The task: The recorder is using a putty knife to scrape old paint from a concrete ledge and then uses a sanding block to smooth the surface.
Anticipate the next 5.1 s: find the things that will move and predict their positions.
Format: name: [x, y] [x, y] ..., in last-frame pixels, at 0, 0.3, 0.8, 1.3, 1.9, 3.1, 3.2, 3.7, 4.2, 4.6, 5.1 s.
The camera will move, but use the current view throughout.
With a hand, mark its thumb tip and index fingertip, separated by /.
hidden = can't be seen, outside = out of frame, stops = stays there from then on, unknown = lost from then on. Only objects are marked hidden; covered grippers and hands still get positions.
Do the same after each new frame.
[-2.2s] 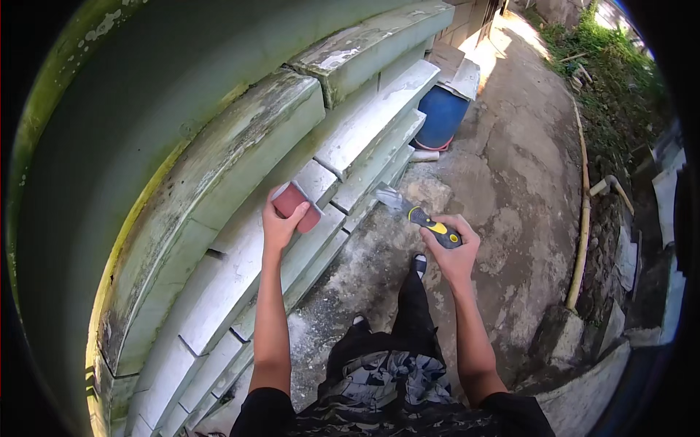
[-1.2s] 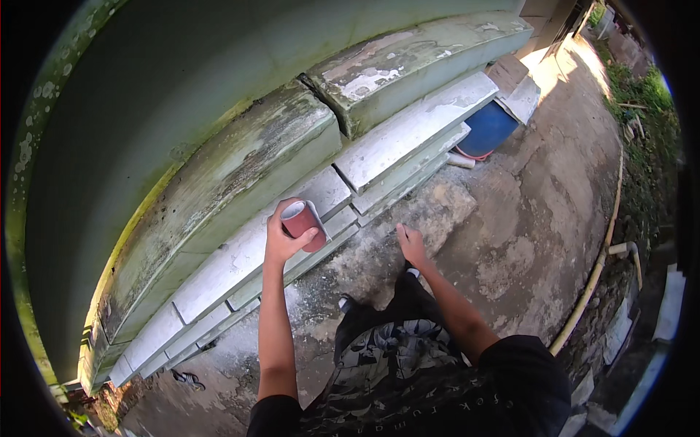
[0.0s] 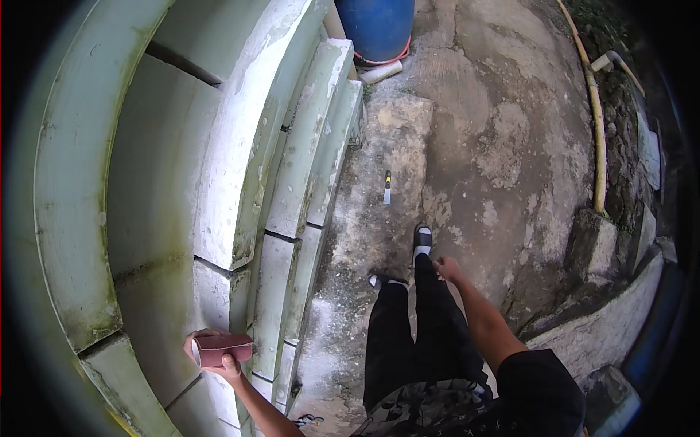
putty knife with black and yellow handle: [387, 187] [387, 187] [387, 187] [387, 187] [387, 187] [387, 187] [387, 187] [377, 187] [418, 165] [228, 223] [217, 145]
red-brown sandpaper roll: [222, 350] [226, 339] [234, 332] [231, 332] [229, 339] hidden hidden hidden [231, 361] [234, 336] [241, 335]
left hand: [226, 355]/[195, 330] [230, 346]/[199, 322] [243, 334]/[211, 315] [240, 334]/[208, 315] [234, 346]/[204, 324] [197, 374]/[184, 351] [201, 367]/[189, 347] [222, 336]/[209, 322] [230, 354]/[210, 334] [243, 342]/[221, 322] [251, 339]/[226, 316]
right hand: [432, 263]/[436, 267] [430, 265]/[433, 268] [436, 257]/[437, 262] [444, 230]/[446, 233] [429, 240]/[432, 242] [389, 208]/[390, 193] [386, 207]/[385, 192] [372, 193]/[374, 185] [410, 158]/[421, 156] [245, 276]/[256, 257] [232, 179]/[231, 176]

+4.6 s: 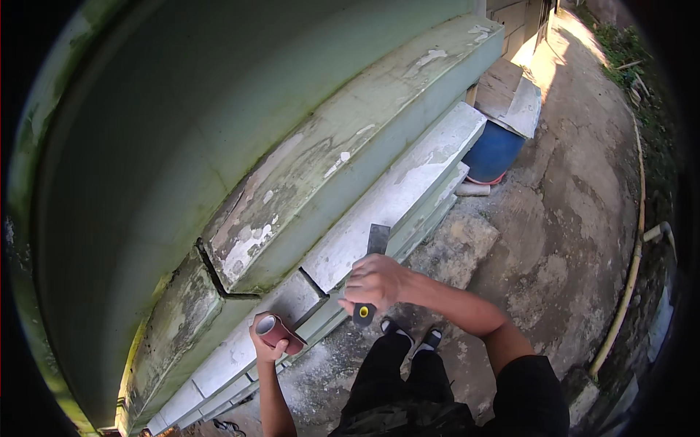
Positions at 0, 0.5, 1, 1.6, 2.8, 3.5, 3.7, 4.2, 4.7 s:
putty knife with black and yellow handle: [371, 273] [379, 220] [389, 215] [426, 196] [437, 188] [425, 197] [413, 211] [400, 226] [395, 227]
red-brown sandpaper roll: [279, 334] [284, 337] [285, 334] [282, 332] [291, 313] stops
left hand: [287, 343]/[271, 319] [294, 344]/[278, 317] [292, 339]/[276, 316] [281, 332]/[256, 317] [288, 310]/[261, 301] [289, 310]/[262, 299] [295, 312]/[266, 301] stops
right hand: [343, 304]/[362, 298] [363, 238]/[366, 237] [373, 230]/[381, 230] [407, 216]/[413, 210] [418, 216]/[421, 211] [407, 221]/[411, 216] [392, 224]/[410, 220] [386, 248]/[392, 245] [383, 253]/[383, 247]

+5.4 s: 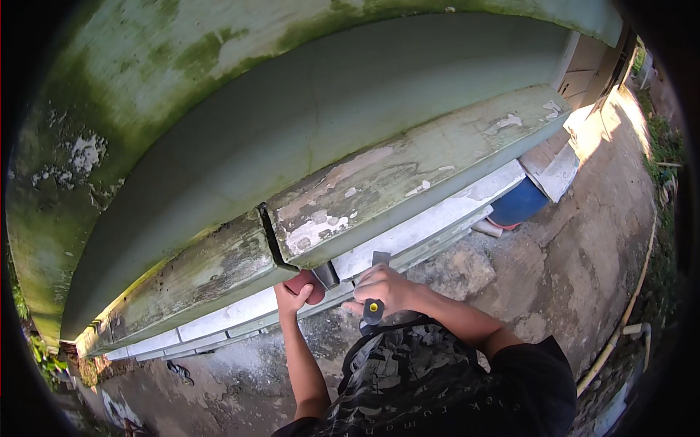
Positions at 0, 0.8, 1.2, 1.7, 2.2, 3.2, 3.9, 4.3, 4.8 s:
putty knife with black and yellow handle: [376, 290] [344, 293] [349, 282] [348, 285] [345, 292] [347, 296] [348, 295] [347, 293] [350, 288]
right hand: [348, 307]/[374, 302] [324, 308]/[339, 306] [329, 300]/[342, 298] [328, 297]/[345, 295] [325, 308]/[346, 305] [328, 309]/[345, 307] [329, 308]/[346, 305] [329, 306]/[346, 304] [332, 301]/[350, 298]

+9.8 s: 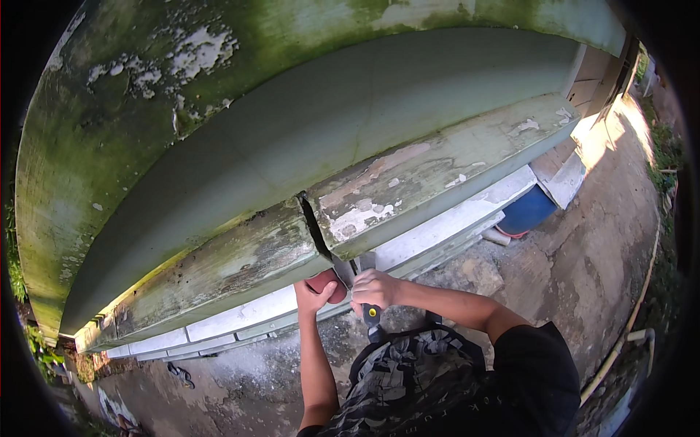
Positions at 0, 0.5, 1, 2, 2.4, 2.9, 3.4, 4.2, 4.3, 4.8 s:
putty knife with black and yellow handle: [370, 291] [372, 290] [374, 292] [375, 288] [366, 293] [367, 292] [437, 255] [445, 238] [456, 235] [499, 230]
red-brown sandpaper roll: [326, 285] [325, 284] [325, 286] [326, 285] [323, 287] [321, 287] [318, 287] [308, 293] [306, 293] [396, 278]
left hand: [334, 282]/[306, 262] [333, 282]/[307, 263] [332, 283]/[304, 264] [333, 282]/[308, 264] [328, 284]/[294, 266] [327, 283]/[290, 266] [323, 287]/[288, 267] [309, 289]/[279, 272] [308, 289]/[275, 273] [408, 284]/[374, 265]
right hand: [352, 306]/[364, 302] [354, 306]/[368, 303] [357, 308]/[368, 303] [359, 304]/[376, 301] [350, 310]/[366, 305] [349, 301]/[366, 297] [415, 258]/[431, 264] [425, 246]/[441, 243] [435, 241]/[449, 237] [500, 237]/[504, 232]

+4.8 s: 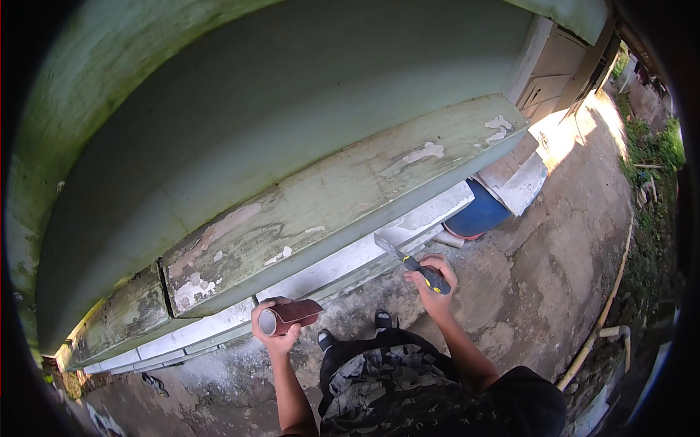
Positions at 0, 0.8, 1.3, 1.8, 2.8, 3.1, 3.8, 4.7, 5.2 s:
putty knife with black and yellow handle: [413, 264] [417, 259] [426, 265] [380, 281] [336, 283] [340, 276] [350, 273] [375, 272] [388, 259]
red-brown sandpaper roll: [290, 317] [314, 272] [318, 272] [315, 284] [302, 273] [301, 274] stops
left hand: [300, 324]/[269, 301] [318, 282]/[300, 266] [318, 281]/[308, 259] [305, 282]/[296, 264] [283, 266]/[275, 262] [281, 268]/[269, 264] [274, 269]/[261, 259] stops
right hand: [414, 272]/[420, 266] [424, 281]/[423, 260] [427, 278]/[437, 266] [350, 287]/[368, 287] [322, 302]/[323, 295] [326, 295]/[325, 288] [328, 282]/[343, 283] [355, 272]/[367, 278] [367, 258]/[381, 266]

